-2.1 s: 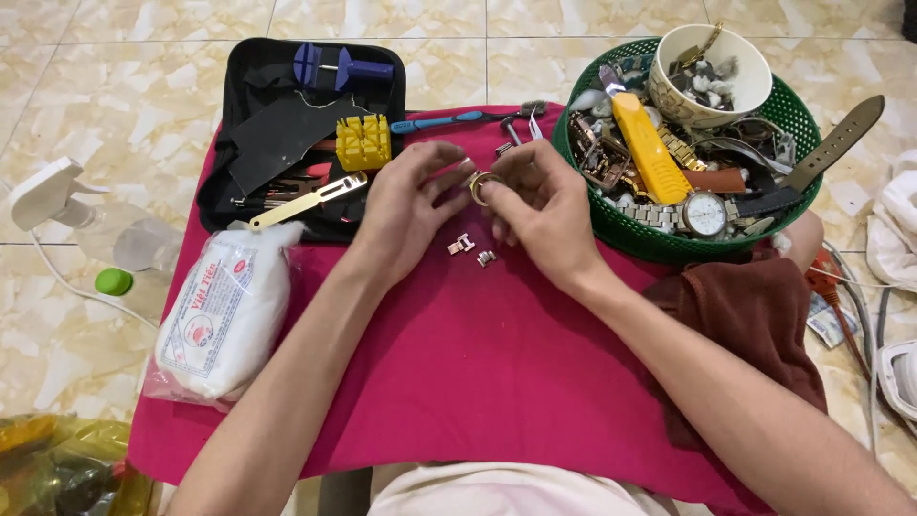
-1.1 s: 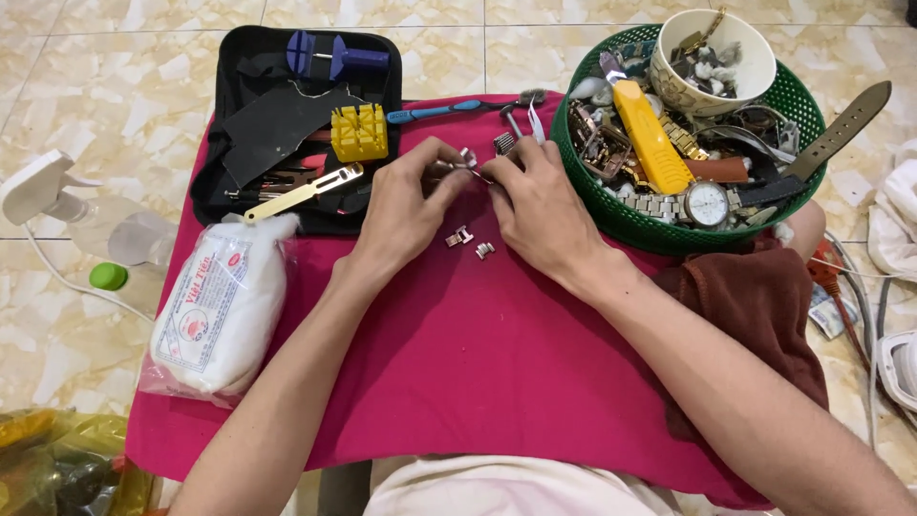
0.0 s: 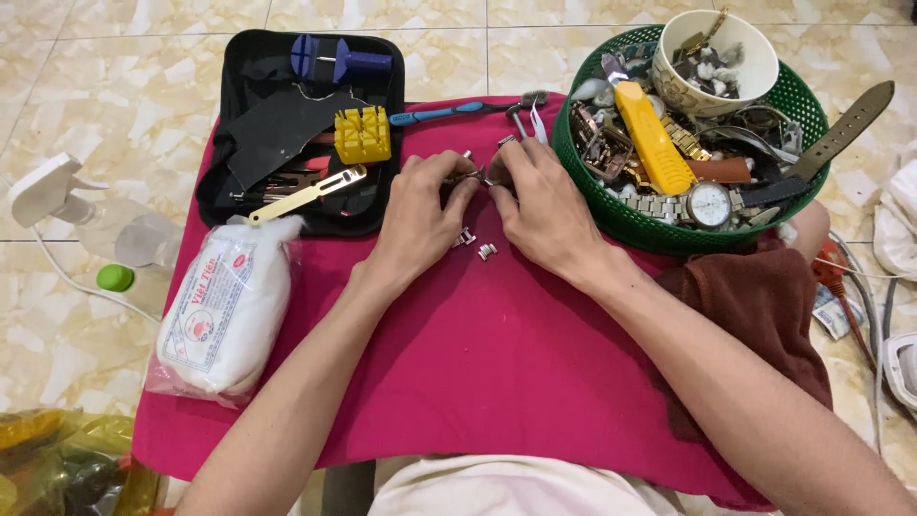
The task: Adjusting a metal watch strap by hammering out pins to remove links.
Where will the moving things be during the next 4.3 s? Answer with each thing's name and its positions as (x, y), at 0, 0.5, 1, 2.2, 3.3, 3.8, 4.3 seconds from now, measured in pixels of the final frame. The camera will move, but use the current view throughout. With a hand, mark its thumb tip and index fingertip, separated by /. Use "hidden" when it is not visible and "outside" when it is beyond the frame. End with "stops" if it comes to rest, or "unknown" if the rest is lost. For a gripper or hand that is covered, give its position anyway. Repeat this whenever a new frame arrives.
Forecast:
small watchmaker's hammer: (486, 179) (485, 180) (485, 179) (483, 200) (493, 190) stops
right hand: (496, 190)/(494, 173) (495, 189)/(501, 178) (499, 188)/(502, 177) (494, 186)/(487, 179) (508, 158)/(499, 147) (504, 155)/(496, 151) (510, 152)/(500, 148)

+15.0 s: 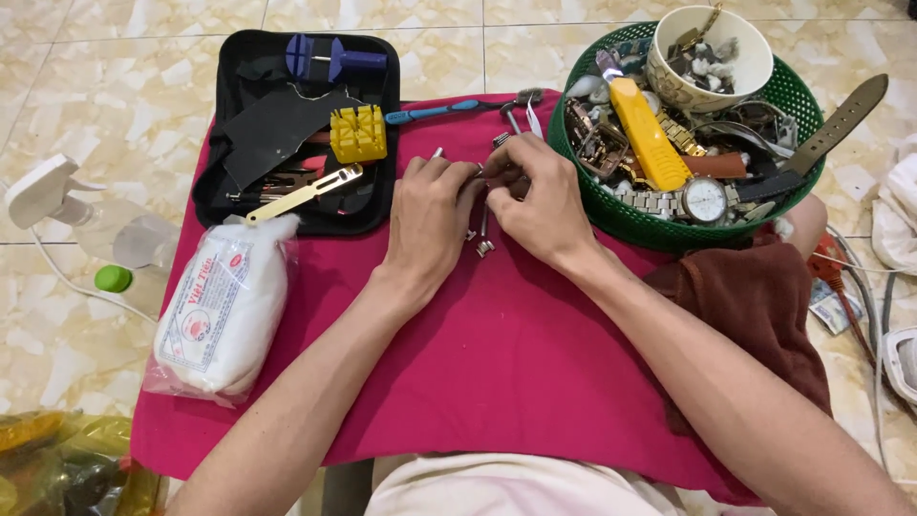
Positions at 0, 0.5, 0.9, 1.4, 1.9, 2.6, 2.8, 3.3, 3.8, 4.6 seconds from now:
yellow slotted watch band holder block: (357, 133) (357, 133) (357, 133) (357, 129) (470, 177) (464, 204) (464, 204) (464, 204) (456, 197) (458, 195)
left hand: (482, 181)/(479, 174) (454, 176)/(460, 166) (397, 142)/(389, 131) (383, 145)/(344, 116) (466, 214)/(472, 146) (473, 167)/(452, 167) (474, 171)/(458, 170) (474, 173)/(457, 171) (450, 150)/(436, 168) (445, 173)/(454, 139)
right hand: (507, 189)/(488, 174) (491, 232)/(473, 224) (479, 207)/(464, 206) (486, 191)/(480, 163) (505, 184)/(497, 159) (477, 194)/(475, 182) (474, 186)/(471, 184) (471, 192)/(473, 189) (478, 182)/(485, 187) (483, 181)/(473, 164)

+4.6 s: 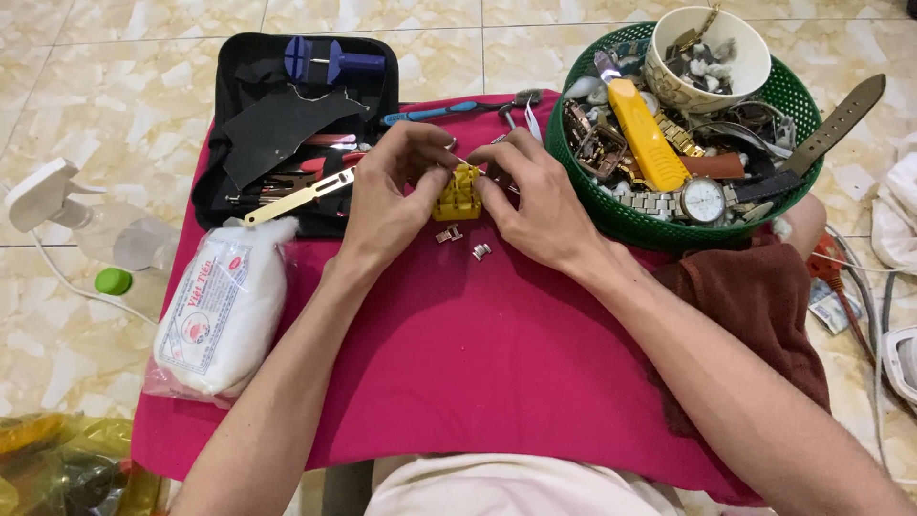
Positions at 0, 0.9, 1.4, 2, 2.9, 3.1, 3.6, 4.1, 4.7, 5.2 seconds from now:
left hand: (444, 172)/(453, 138) (445, 186)/(463, 125) (459, 186)/(471, 161) (436, 184)/(453, 169) (447, 184)/(458, 171) (450, 182)/(462, 171) (451, 187)/(459, 180) (449, 192)/(458, 185) (451, 191)/(454, 185) (457, 188)/(458, 179)
right hand: (482, 180)/(472, 162) (470, 187)/(462, 161) (477, 183)/(473, 165) (477, 183)/(478, 176) (467, 219)/(465, 156) (473, 219)/(471, 157) (477, 221)/(473, 160) (477, 223)/(472, 160) (498, 160)/(471, 145) (485, 161)/(485, 131)

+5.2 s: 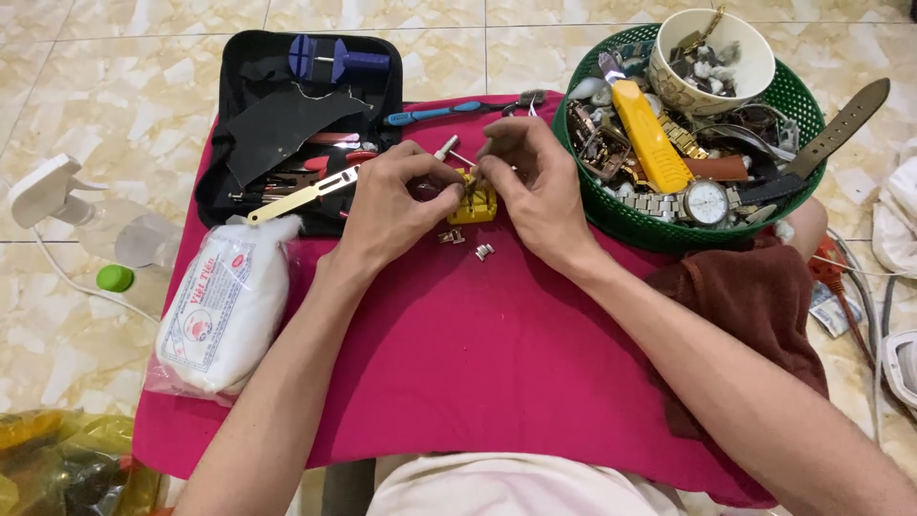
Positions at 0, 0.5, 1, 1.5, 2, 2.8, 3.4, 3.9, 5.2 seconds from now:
right hand: (488, 162)/(488, 132) (486, 156)/(492, 133) (480, 160)/(481, 137) (476, 160)/(475, 144) (472, 161)/(474, 155) (470, 163)/(471, 168) (488, 158)/(495, 143) (476, 164)/(481, 147) (475, 164)/(476, 152)

